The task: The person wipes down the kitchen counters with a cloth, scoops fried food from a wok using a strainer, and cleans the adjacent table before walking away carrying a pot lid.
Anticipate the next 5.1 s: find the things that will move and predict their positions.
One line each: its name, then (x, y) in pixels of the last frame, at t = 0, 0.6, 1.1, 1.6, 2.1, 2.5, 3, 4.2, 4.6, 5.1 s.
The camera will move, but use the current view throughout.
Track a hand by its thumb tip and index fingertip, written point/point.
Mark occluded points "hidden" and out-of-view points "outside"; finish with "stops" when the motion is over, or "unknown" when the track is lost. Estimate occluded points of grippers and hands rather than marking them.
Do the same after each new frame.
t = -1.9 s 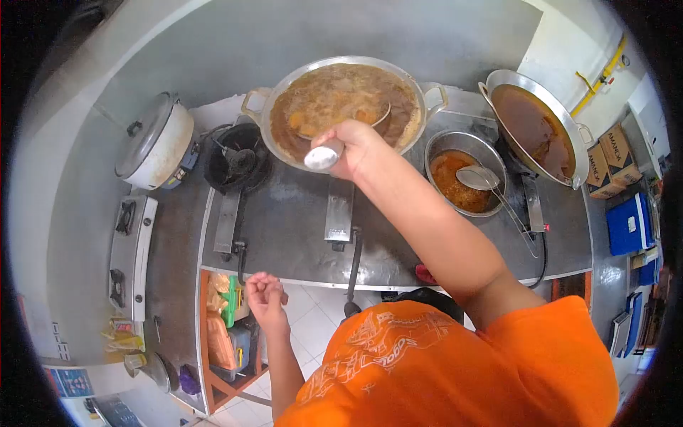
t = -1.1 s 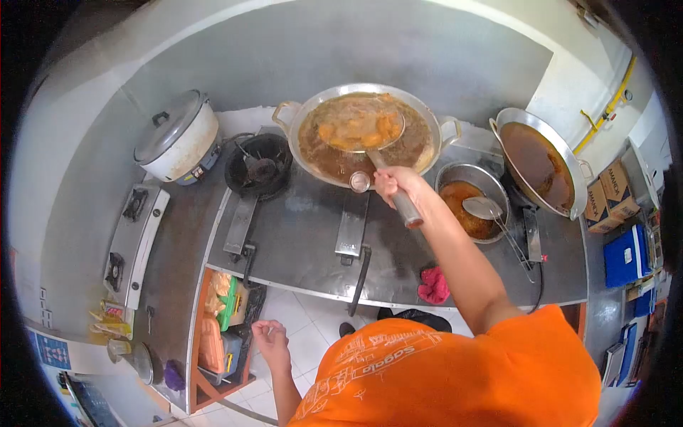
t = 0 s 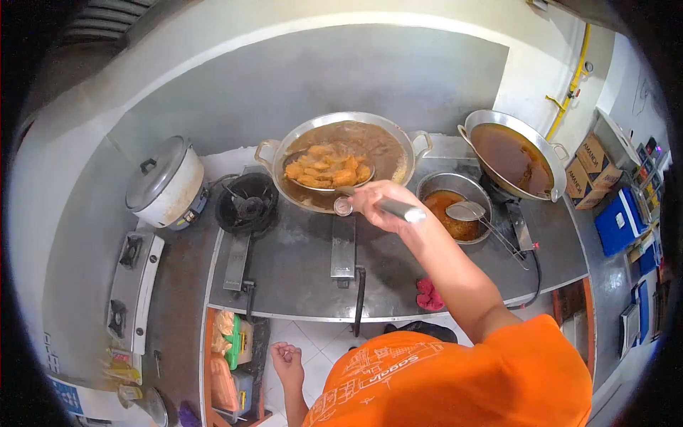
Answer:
large long-handled steel strainer: (329, 171) (338, 172) (345, 160) (340, 157) (343, 179) (341, 170) (342, 160) (337, 151) (389, 145) (481, 155)
batch of golden fried food: (328, 168) (338, 170) (349, 161) (339, 157) (343, 175) (342, 168) (344, 160) (335, 151) (389, 145) (480, 154)
left hand: (298, 351)/(286, 345) (291, 362)/(276, 356) (300, 360)/(287, 354) (302, 360)/(289, 354) (297, 361)/(284, 356) (295, 360)/(280, 355) (296, 364)/(281, 358) (305, 358)/(298, 356) (393, 326)/(392, 319) (461, 256)/(452, 245)
right hand: (365, 188)/(363, 190) (355, 185)/(358, 185) (368, 188)/(372, 190) (382, 193)/(378, 197) (386, 162)/(384, 169) (375, 163)/(371, 165) (359, 190)/(360, 195) (377, 203)/(388, 206) (457, 221)/(454, 221) (546, 237)/(539, 231)

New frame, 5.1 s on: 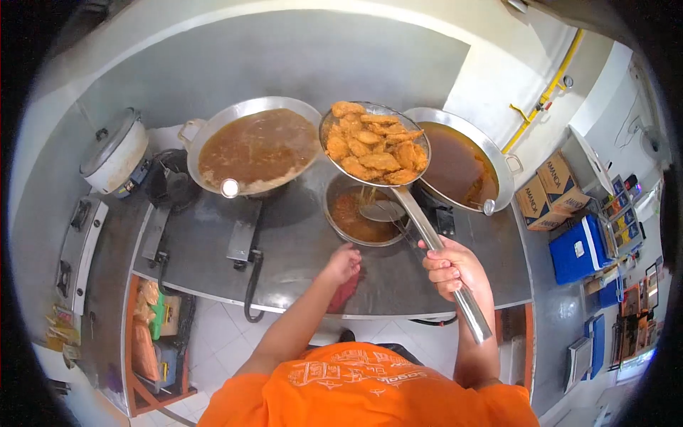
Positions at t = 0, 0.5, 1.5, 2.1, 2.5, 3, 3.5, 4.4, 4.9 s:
large long-handled steel strainer: (376, 145) (386, 173) (357, 213) (347, 222) (352, 217) (351, 201) (330, 195) stops
batch of golden fried food: (374, 144) (394, 175) (358, 221) (346, 228) (353, 219) (345, 202) (300, 196) stops
small fine-mesh skimmer: (381, 210) (381, 210) hidden (397, 185) (378, 149) (304, 97) (285, 137) (227, 135) (294, 106)
left hand: (357, 258)/(354, 244) (340, 246)/(339, 237) (339, 326)/(336, 328) (306, 350)/(299, 348) (319, 333)/(314, 330) (305, 288)/(303, 294) (202, 335)/(207, 336) (205, 365)/(208, 369) (207, 368)/(209, 372)
right hand: (433, 253)/(424, 244) (451, 287)/(442, 276) (344, 287)/(344, 290) (425, 272)/(429, 278) (416, 244)/(420, 255) (342, 148)/(340, 135) (283, 172)/(284, 170) (243, 171)/(245, 160) (301, 140)/(304, 130)

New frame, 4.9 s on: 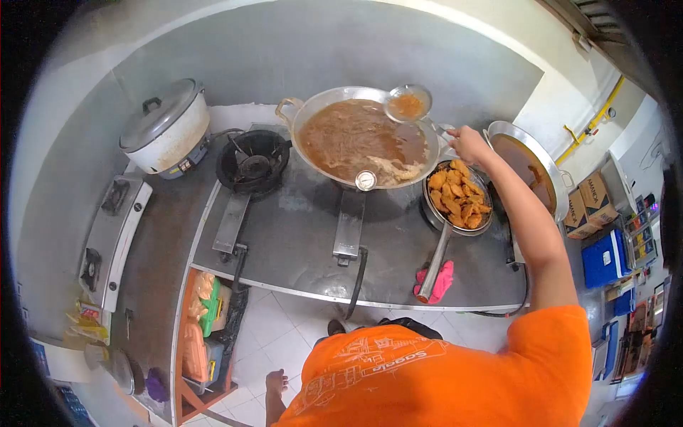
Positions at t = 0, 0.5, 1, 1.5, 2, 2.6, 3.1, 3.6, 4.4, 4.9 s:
large long-handled steel strainer: (458, 195) (458, 195) (458, 195) (458, 195) (458, 195) (458, 195) (458, 195) (458, 195) (471, 197) (490, 197)
batch of golden fried food: (458, 195) (458, 195) (458, 195) (458, 195) (458, 195) (458, 195) (458, 195) (458, 195) (475, 200) (502, 197)
small fine-mesh skimmer: (408, 104) (406, 138) (334, 142) (325, 134) (352, 115) (415, 119) (375, 140) (325, 139) (413, 128) (515, 136)
left hand: (283, 371)/(284, 374) (286, 376)/(286, 379) (298, 395)/(298, 397) (281, 376)/(281, 378) (287, 381)/(285, 381) (292, 378)/(289, 378) (297, 342)/(298, 342) (348, 264)/(345, 266) (451, 254)/(447, 260) (457, 285)/(450, 288)
right hand: (449, 145)/(446, 135) (437, 171)/(436, 170) (384, 174)/(377, 168) (388, 172)/(381, 161) (411, 155)/(407, 146) (467, 150)/(462, 147) (401, 174)/(393, 170) (391, 176)/(384, 166) (458, 176)/(451, 163) (541, 205)/(539, 186)

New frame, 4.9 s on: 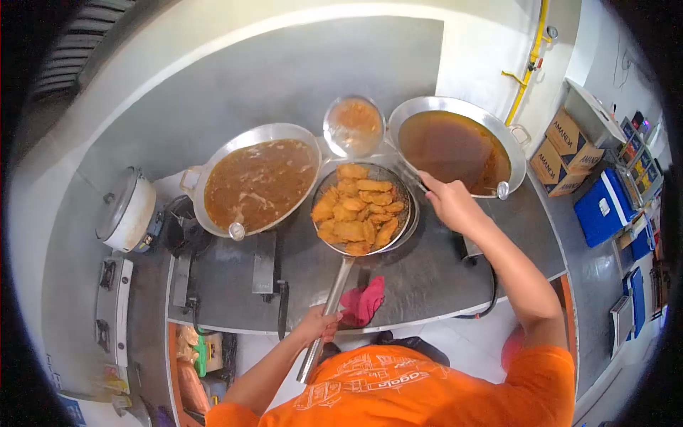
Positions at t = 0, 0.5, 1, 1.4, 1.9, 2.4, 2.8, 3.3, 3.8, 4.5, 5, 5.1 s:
large long-handled steel strainer: (360, 209) (342, 237) (365, 213) (374, 207) (370, 204) (365, 206) (360, 208) (370, 204) (370, 207) (360, 223) (368, 211) (368, 207)
batch of golden fried food: (357, 209) (340, 238) (363, 214) (374, 202) (369, 199) (364, 201) (356, 205) (370, 202) (369, 205) (359, 224) (366, 210) (366, 207)
small fine-mesh skimmer: (354, 127) (393, 207) (495, 118) (484, 158) (428, 159) (420, 144) (490, 122) (451, 147) (422, 151) (395, 135) hidden hidden
left hand: (343, 316)/(335, 320) (313, 355)/(309, 355) (340, 314)/(334, 315) (352, 306)/(346, 307) (355, 304)/(350, 305) (350, 301)/(344, 303) (347, 302)/(342, 303) (377, 299)/(372, 301) (379, 299)/(374, 302) (355, 344)/(350, 342) (365, 305)/(359, 313) (368, 292)/(359, 301)
right hand: (431, 197)/(421, 173) (457, 273)/(447, 245) (520, 164)/(521, 165) (521, 183)/(519, 184) (489, 180)/(478, 174) (492, 176)/(483, 166) (524, 161)/(521, 157) (498, 172)/(493, 169) (491, 176)/(479, 168) (476, 193)/(464, 175) (407, 254)/(403, 253) (401, 253)/(397, 253)

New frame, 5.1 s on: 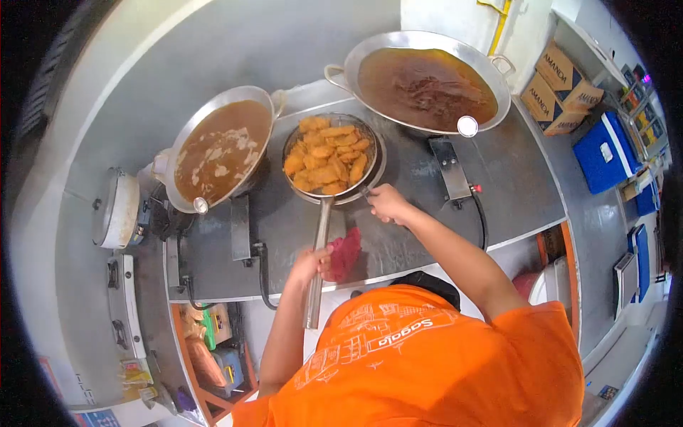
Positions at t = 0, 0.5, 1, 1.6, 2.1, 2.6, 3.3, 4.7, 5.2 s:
large long-handled steel strainer: (330, 156) (321, 113) (323, 121) stops
batch of golden fried food: (327, 156) (319, 113) (322, 122) stops
round steel bowl: (340, 161) (331, 121) stops
pink cloth: (341, 256) (336, 260) (308, 189) (343, 270) (367, 167) (336, 285) (331, 310) (286, 410) (169, 404)
left hand: (332, 248)/(324, 258) (329, 180)/(324, 187) (277, 272)/(290, 274) (276, 297)/(281, 298) (296, 332)/(299, 332) (322, 341)/(324, 341) outside outside outside
right hand: (370, 201)/(367, 201) (335, 249)/(347, 226) (291, 180)/(313, 162) (336, 269)/(329, 256) (363, 165)/(369, 159) (330, 285)/(319, 277) (342, 316)/(338, 307) (285, 412)/(287, 411) (167, 410)/(170, 410)

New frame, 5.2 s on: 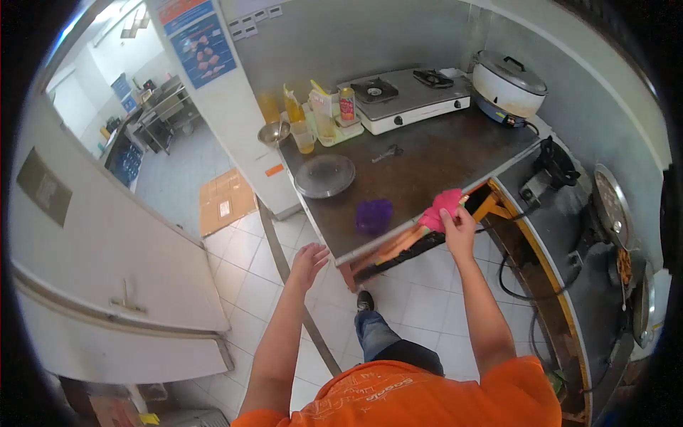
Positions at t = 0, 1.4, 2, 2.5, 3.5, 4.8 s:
pink cloth: (442, 210) (348, 168) (338, 187) (322, 207) (461, 158) (525, 161)
round metal pot lid: (324, 176) (228, 225) (204, 259) (223, 243) (295, 210) (393, 168)
purple cloth: (374, 216) (374, 216) (374, 216) (374, 216) (455, 151) (513, 154)
left hand: (314, 246)/(317, 243) (208, 253)/(206, 248) (187, 286)/(185, 282) (199, 266)/(198, 261) (266, 224)/(263, 222) (376, 171)/(362, 180)
right hand: (442, 212)/(447, 218) (345, 167)/(347, 166) (326, 188)/(339, 178) (310, 219)/(310, 210) (454, 156)/(460, 148) (522, 151)/(528, 153)

